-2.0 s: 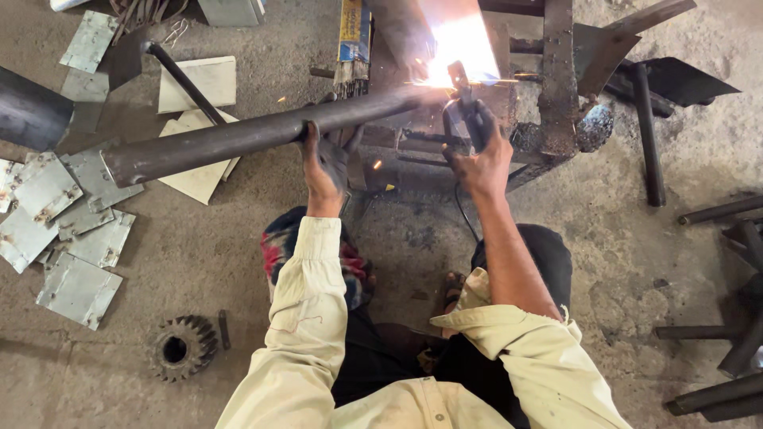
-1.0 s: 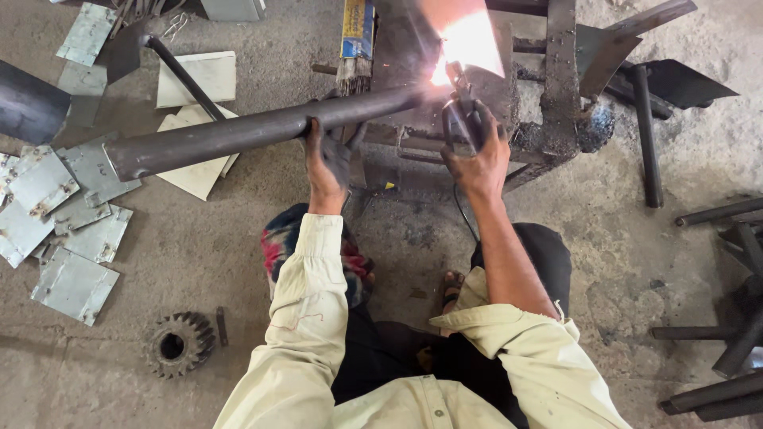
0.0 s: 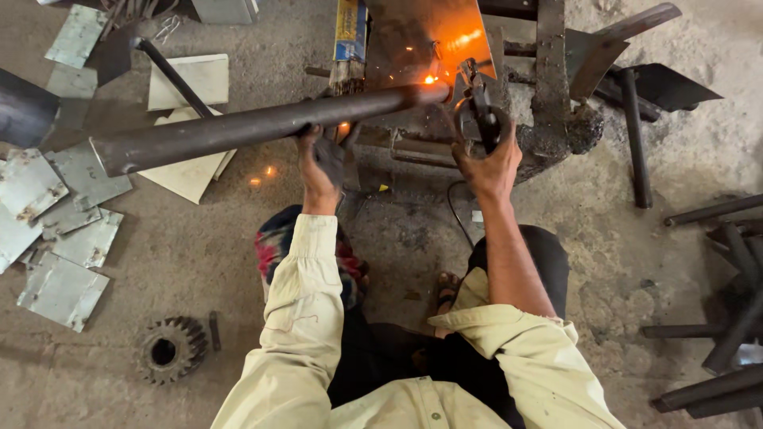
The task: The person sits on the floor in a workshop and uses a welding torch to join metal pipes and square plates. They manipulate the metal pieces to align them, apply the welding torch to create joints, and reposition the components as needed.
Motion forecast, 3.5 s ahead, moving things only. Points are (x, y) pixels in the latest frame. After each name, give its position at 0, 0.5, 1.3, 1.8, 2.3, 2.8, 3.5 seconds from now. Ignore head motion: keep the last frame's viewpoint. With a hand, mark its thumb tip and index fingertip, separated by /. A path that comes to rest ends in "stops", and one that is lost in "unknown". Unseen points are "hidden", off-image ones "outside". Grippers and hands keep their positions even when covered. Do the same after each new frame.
steel pipe with welded square plate: (305, 117) (301, 115) (292, 114) (293, 112) (287, 108) (287, 105) (286, 99)
left hand: (315, 132)/(309, 103) (310, 135)/(307, 107) (309, 132)/(305, 100) (316, 131)/(318, 104) (315, 125)/(309, 94) (315, 121)/(310, 92) (318, 112)/(320, 96)
right hand: (456, 143)/(492, 110) (452, 142)/(479, 104) (451, 144)/(478, 103) (453, 144)/(475, 101) (450, 148)/(477, 108) (446, 150)/(473, 117) (457, 139)/(475, 114)

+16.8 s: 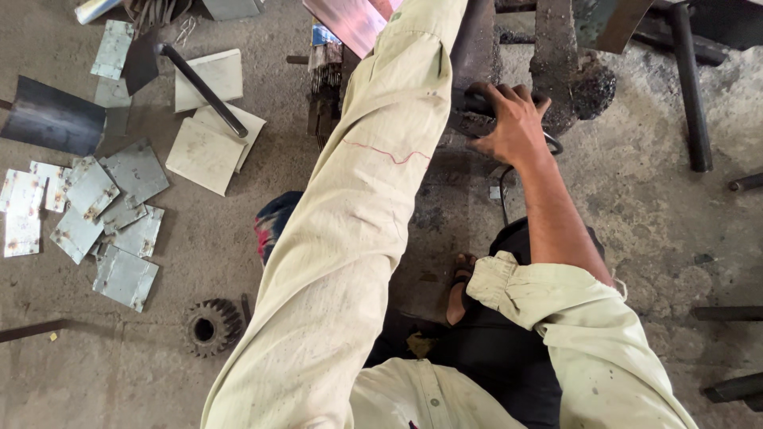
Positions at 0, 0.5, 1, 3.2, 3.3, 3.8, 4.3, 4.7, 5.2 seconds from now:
steel pipe with welded square plate: hidden hidden (450, 26) (463, 29) (467, 18) (424, 23) (403, 18) stops
black welding electrode holder: (489, 105) (485, 101) (491, 112) (576, 101) (560, 127) (540, 145) (544, 156) (549, 154) (556, 151)
right hand: (471, 149)/(478, 86) (467, 145)/(479, 87) (464, 155)/(471, 99) (578, 114)/(572, 82) (563, 132)/(554, 131) (548, 135)/(535, 146) (545, 145)/(545, 138) (552, 139)/(545, 141) (559, 139)/(546, 141)

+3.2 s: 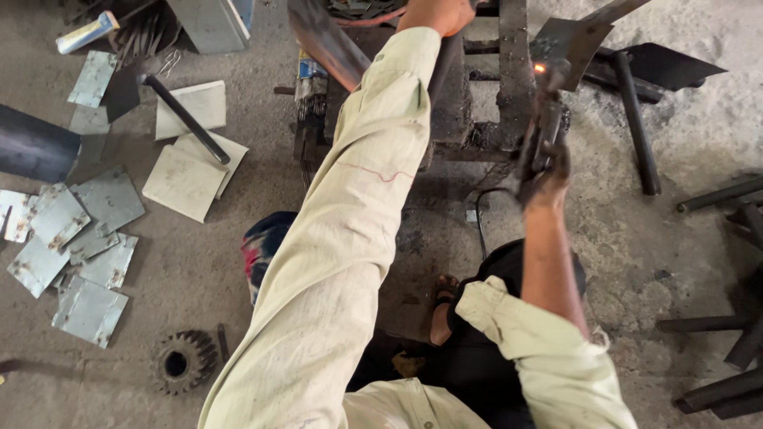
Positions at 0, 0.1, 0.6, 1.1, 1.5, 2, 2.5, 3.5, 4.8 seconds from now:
steel pipe with welded square plate: (439, 69) (442, 60) (411, 61) (391, 56) stops
black welding electrode holder: (542, 131) (530, 155) (513, 171) (517, 181) (521, 179) (527, 177) (523, 172) (517, 155) (485, 185)
thin welding rod: hidden hidden hidden hidden hidden hidden (309, 156) (430, 284) (369, 146)
left hand: (454, 4)/(452, 9) (462, 1)/outside (407, 41)/outside (330, 92)/(317, 82) (315, 132)/(301, 131) (308, 121)/(299, 120) (312, 206)/(301, 191) (437, 272)/(440, 266) (384, 152)/(387, 140)
right hand: (545, 142)/(538, 116) (533, 159)/(525, 158) (519, 163)/(508, 173) (517, 171)/(517, 165) (523, 166)/(517, 168) (530, 166)/(518, 168) (521, 161)/(517, 157) (505, 175)/(520, 166) (481, 205)/(471, 191)

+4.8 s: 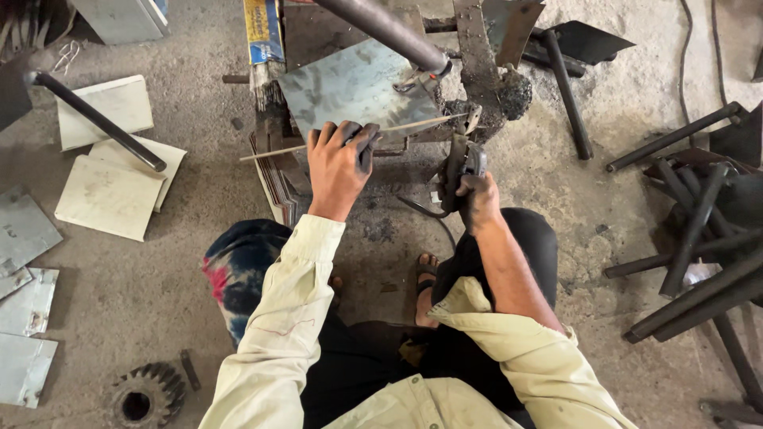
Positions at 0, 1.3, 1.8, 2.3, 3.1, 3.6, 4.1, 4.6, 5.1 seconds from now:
steel pipe with welded square plate: (381, 36) (381, 36) (378, 25) (381, 14) (367, 38) stops
black welding electrode holder: (465, 167) (482, 182) (567, 199) (550, 202) (554, 205) (547, 200) (608, 205) (579, 225) (570, 205)
thin welding rod: (355, 136) (430, 122) (561, 104) (530, 116) (535, 115) (529, 119) (574, 128) (564, 136) (545, 123)
left hand: (371, 141)/(374, 128) (365, 128)/(360, 101) (324, 134)/(302, 141) (281, 106)/(276, 104) (289, 48)/(260, 36) (319, 42)/(273, 19) (317, 42)/(265, 3) (303, 35)/(261, 6) (319, 46)/(267, 10)
right hand: (463, 187)/(451, 174) (470, 200)/(470, 184) (526, 201)/(571, 192) (505, 205)/(559, 190) (510, 209)/(568, 191) (506, 210)/(565, 189) (571, 207)/(609, 194) (531, 222)/(606, 222) (520, 208)/(590, 199)

